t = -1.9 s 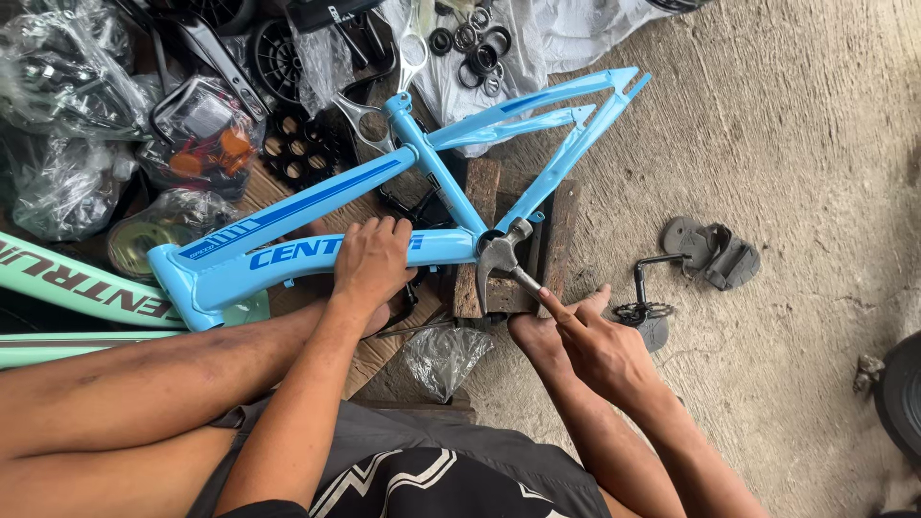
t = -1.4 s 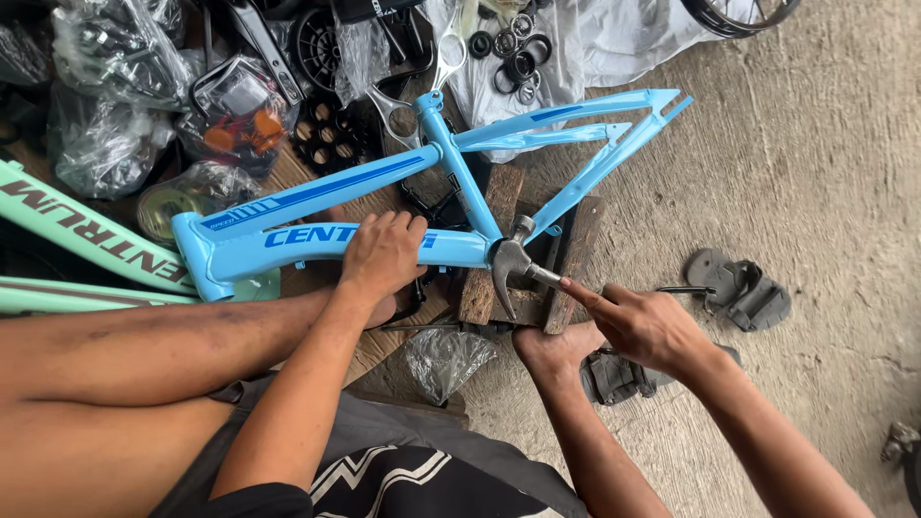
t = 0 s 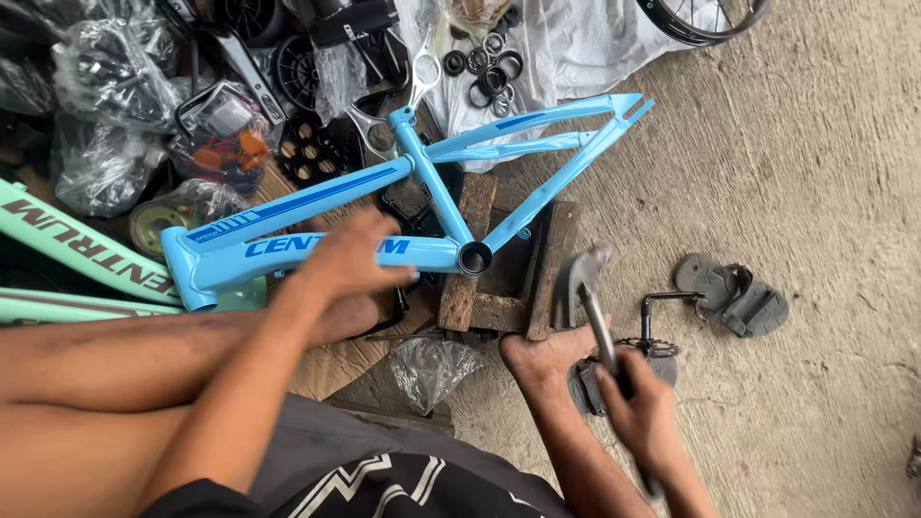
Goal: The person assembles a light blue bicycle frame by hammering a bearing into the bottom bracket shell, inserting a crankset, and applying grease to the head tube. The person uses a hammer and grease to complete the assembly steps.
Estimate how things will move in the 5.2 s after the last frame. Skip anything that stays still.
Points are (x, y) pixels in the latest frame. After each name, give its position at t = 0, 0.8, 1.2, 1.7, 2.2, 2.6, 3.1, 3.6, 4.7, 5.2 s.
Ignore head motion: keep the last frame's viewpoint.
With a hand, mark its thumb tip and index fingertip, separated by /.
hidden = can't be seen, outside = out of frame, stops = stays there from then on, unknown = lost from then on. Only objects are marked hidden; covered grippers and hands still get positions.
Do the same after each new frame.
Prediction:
light blue bicycle frame: (435, 187) (462, 187) (455, 191) (447, 195) (430, 187) (433, 186) (434, 185) (469, 237) (554, 295) (552, 296)
claw hammer with black grip: (604, 345) (562, 386) (546, 379) (535, 353) (525, 354) (522, 351) (519, 352) (534, 359) (532, 405) (536, 399)
left hand: (406, 268)/(389, 226) (328, 271)/(317, 230) (392, 307)/(374, 288) (385, 311)/(375, 296) (377, 310)/(368, 294) (378, 309)/(369, 292) (378, 309)/(368, 294) (397, 381)/(374, 345) (461, 435)/(475, 393) (466, 438)/(466, 383)
right hand: (600, 374)/(606, 357) (544, 398)/(554, 368) (525, 387)/(553, 355) (516, 363)/(551, 329) (507, 366)/(541, 332) (503, 368)/(536, 332) (501, 368)/(534, 331) (515, 366)/(551, 340) (534, 376)/(550, 351) (535, 376)/(549, 350)

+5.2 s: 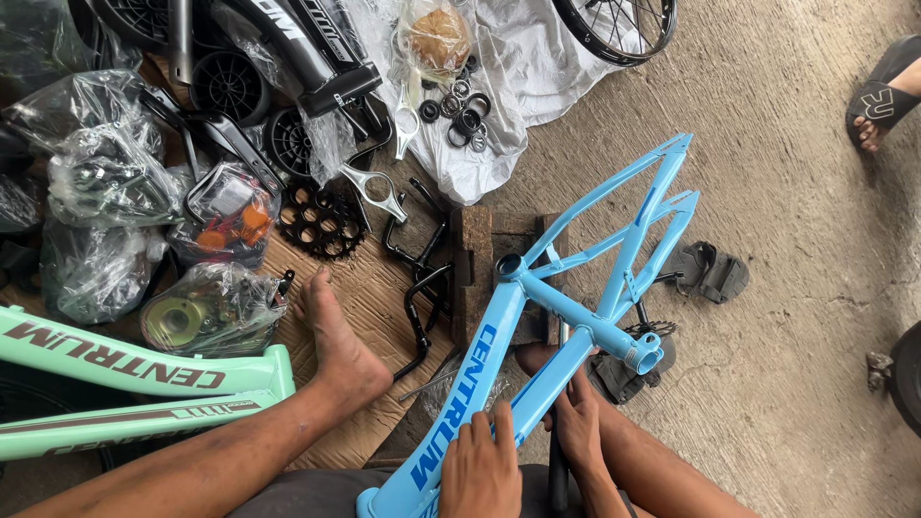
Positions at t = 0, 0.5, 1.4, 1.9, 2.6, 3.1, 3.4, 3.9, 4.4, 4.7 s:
light blue bicycle frame: (558, 304) (509, 280) (419, 236) (418, 236) (410, 237) (414, 238) (410, 236) (413, 240) stops
claw hammer with black grip: (558, 403) (540, 378) (527, 354) (522, 332) (518, 326) (620, 296) (512, 322) (624, 294) (648, 287) (526, 329)
left hand: (510, 456)/(497, 403) (473, 386)/(462, 349) (372, 353)/(380, 332) (381, 352)/(385, 333) (374, 354)/(378, 334) (373, 358)/(378, 337) (372, 355)/(380, 331) (375, 360)/(379, 339) stops
right hand: (553, 381)/(558, 355) (529, 386)/(542, 354) (519, 372)/(540, 330) (512, 351)/(530, 302) (507, 338)/(525, 288) (589, 336)/(634, 292) (504, 331)/(517, 281) (573, 333)/(624, 291) (621, 326)/(663, 278) (530, 339)/(544, 292)

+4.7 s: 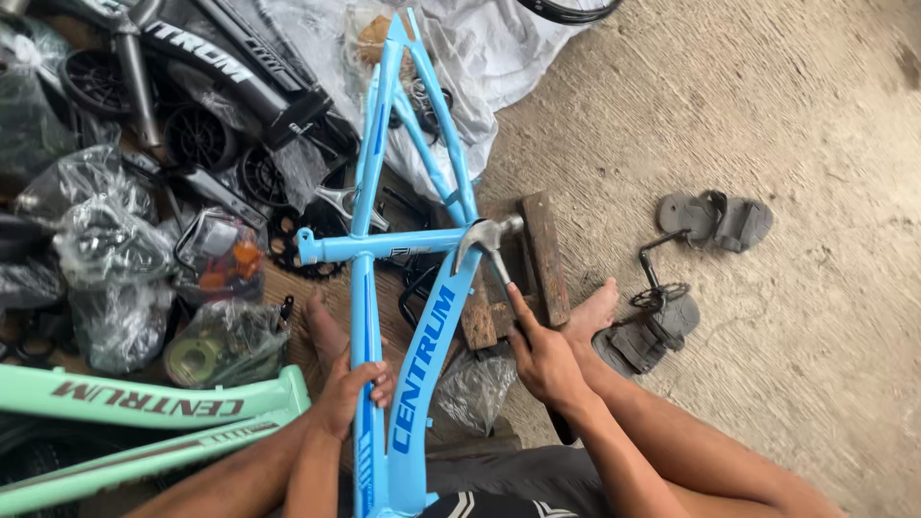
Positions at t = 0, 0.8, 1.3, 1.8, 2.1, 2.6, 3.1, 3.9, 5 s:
light blue bicycle frame: (403, 245) (402, 243) (402, 245) (405, 245) (404, 247) (406, 243) (404, 243) (404, 242) (545, 266)
claw hammer with black grip: (521, 314) (549, 326) (541, 328) (549, 325) (559, 319) (533, 310) (554, 299) (560, 312) (611, 360)
left hand: (381, 368)/(385, 346) (380, 363)/(385, 341) (383, 367)/(387, 344) (385, 364)/(389, 342) (383, 366)/(387, 345) (385, 364)/(391, 344) (385, 365)/(390, 344) (385, 361)/(389, 340) (518, 398)/(516, 344)
right hand: (527, 323)/(533, 274) (540, 347)/(555, 305) (538, 334)/(531, 335) (549, 334)/(547, 330) (545, 330)/(540, 336) (537, 314)/(540, 315) (553, 306)/(555, 317) (560, 325)/(554, 336) (630, 334)/(610, 341)

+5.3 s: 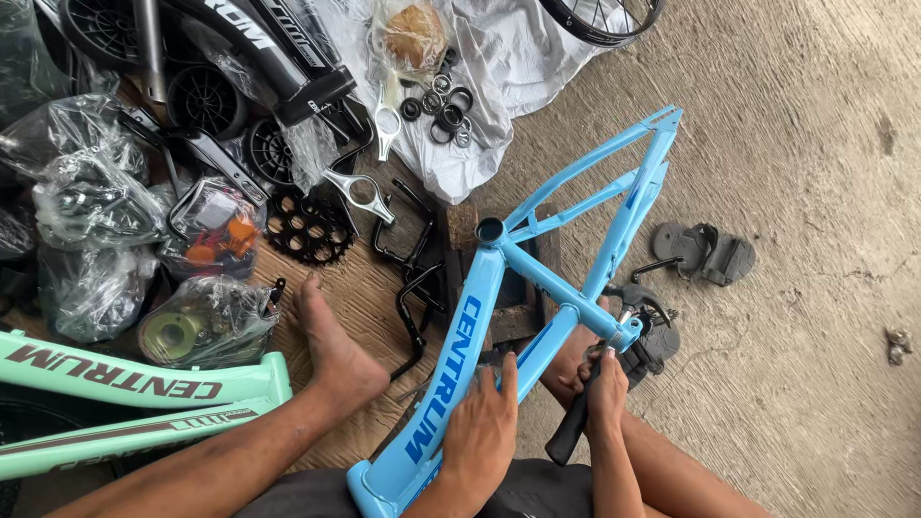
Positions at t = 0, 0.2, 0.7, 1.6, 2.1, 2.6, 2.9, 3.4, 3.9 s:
light blue bicycle frame: (543, 278) (542, 278) (532, 269) (453, 255) (457, 257) (446, 253) (435, 254) (433, 257) (467, 272)
claw hammer with black grip: (596, 377) (593, 375) (582, 359) (575, 326) (575, 326) (575, 326) (575, 326) (575, 326) (569, 341)
left hand: (502, 408)/(504, 353) (501, 407)/(501, 353) (494, 402)/(480, 339) (429, 402)/(413, 346) (425, 407)/(410, 352) (413, 407)/(404, 358) (401, 405)/(396, 368) (405, 409)/(395, 365) (447, 415)/(426, 354)
right hand: (610, 351)/(590, 356) (605, 351)/(586, 355) (573, 342)/(568, 344) (482, 225)/(529, 194) (493, 225)/(535, 186) (495, 304)/(503, 275) (485, 292)/(487, 272) (478, 268)/(483, 260) (547, 310)/(570, 297)

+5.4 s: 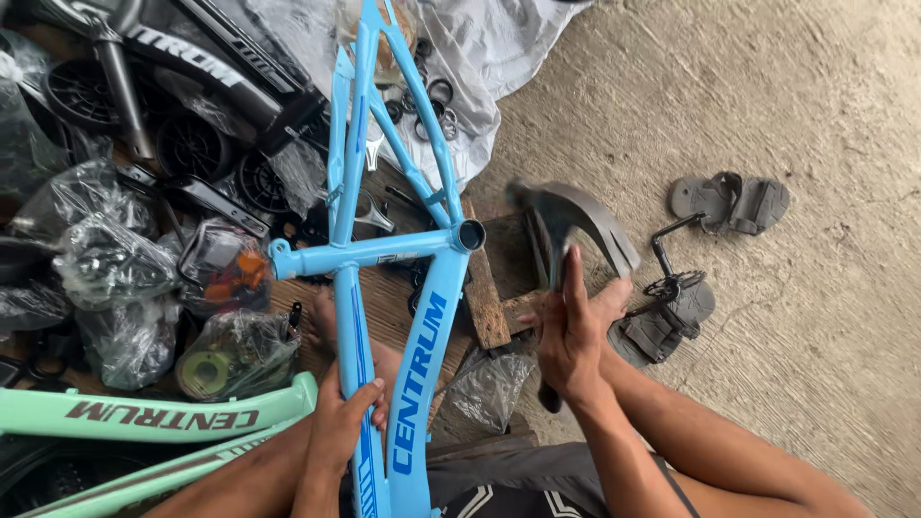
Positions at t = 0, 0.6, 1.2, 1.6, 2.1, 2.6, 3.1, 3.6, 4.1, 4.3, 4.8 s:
light blue bicycle frame: (389, 249) (385, 250) (388, 251) (388, 249) (389, 248) (387, 245) (370, 251) (364, 253) (447, 247) (474, 251) (498, 255)
claw hammer with black grip: (561, 288) (528, 307) (572, 294) (574, 311) (539, 333) (553, 328) (651, 298) (634, 308) stops
black crankset with chainring: (671, 278) (671, 278) (671, 278) (671, 278) (671, 278) (671, 278) (671, 278) (661, 290) (711, 284) (679, 281) (603, 289)
left hand: (381, 382)/(377, 367) (381, 381)/(373, 367) (382, 384)/(372, 373) (384, 384)/(373, 374) (384, 380)/(375, 365) (383, 373)/(374, 361) (360, 397)/(345, 373) (357, 403)/(330, 369) (451, 397)/(424, 351) (482, 396)/(447, 334) (505, 389)/(465, 325)
right hand: (588, 286)/(578, 252) (581, 281)/(555, 259) (574, 288)/(601, 245) (572, 304)/(603, 264) (527, 325)/(545, 279) (528, 312)/(534, 270) (613, 290)/(619, 264) (636, 294)/(660, 303) (713, 288)/(699, 302) (693, 291)/(677, 294) (622, 303)/(615, 306)

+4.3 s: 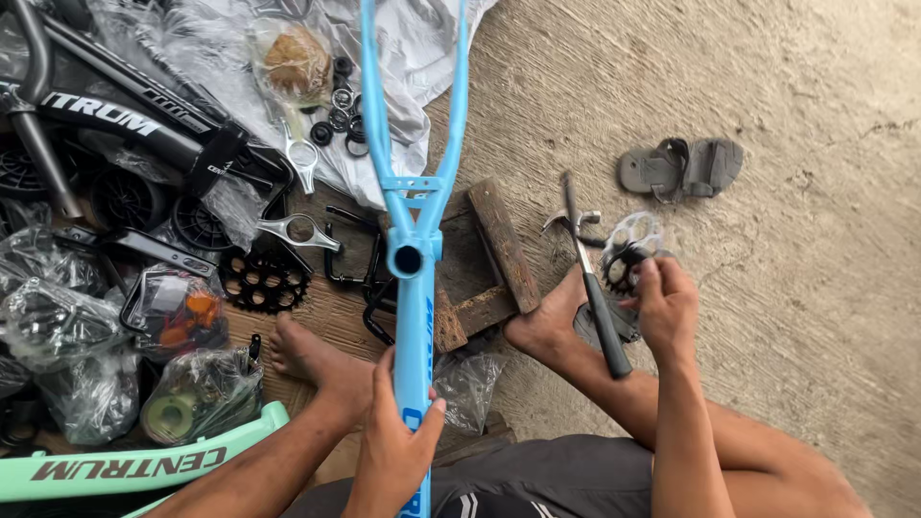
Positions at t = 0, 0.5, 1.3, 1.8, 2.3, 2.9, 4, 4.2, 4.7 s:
light blue bicycle frame: (413, 259) (435, 259) (404, 284) (410, 351) (372, 295) (398, 258) (419, 251) (428, 252) (415, 230)
black crankset with chainring: (629, 256) (553, 276) (769, 280) (832, 299) (712, 294) (677, 303) (603, 264) (590, 265) (569, 291)
left hand: (439, 402)/(399, 345) (460, 392)/(413, 334) (329, 406)/(315, 345) (299, 386)/(299, 342) (351, 280)/(341, 281) (402, 242)/(395, 245) (368, 170)/(378, 161) (380, 183)/(389, 174) (372, 186)/(385, 165)
right hand: (649, 264)/(635, 269) (580, 287)/(576, 290) (796, 297)/(770, 313) (859, 332)/(826, 343) (748, 315)/(727, 321) (720, 324)/(689, 319) (629, 274)/(624, 216) (610, 271)/(602, 229) (588, 293)/(562, 263)

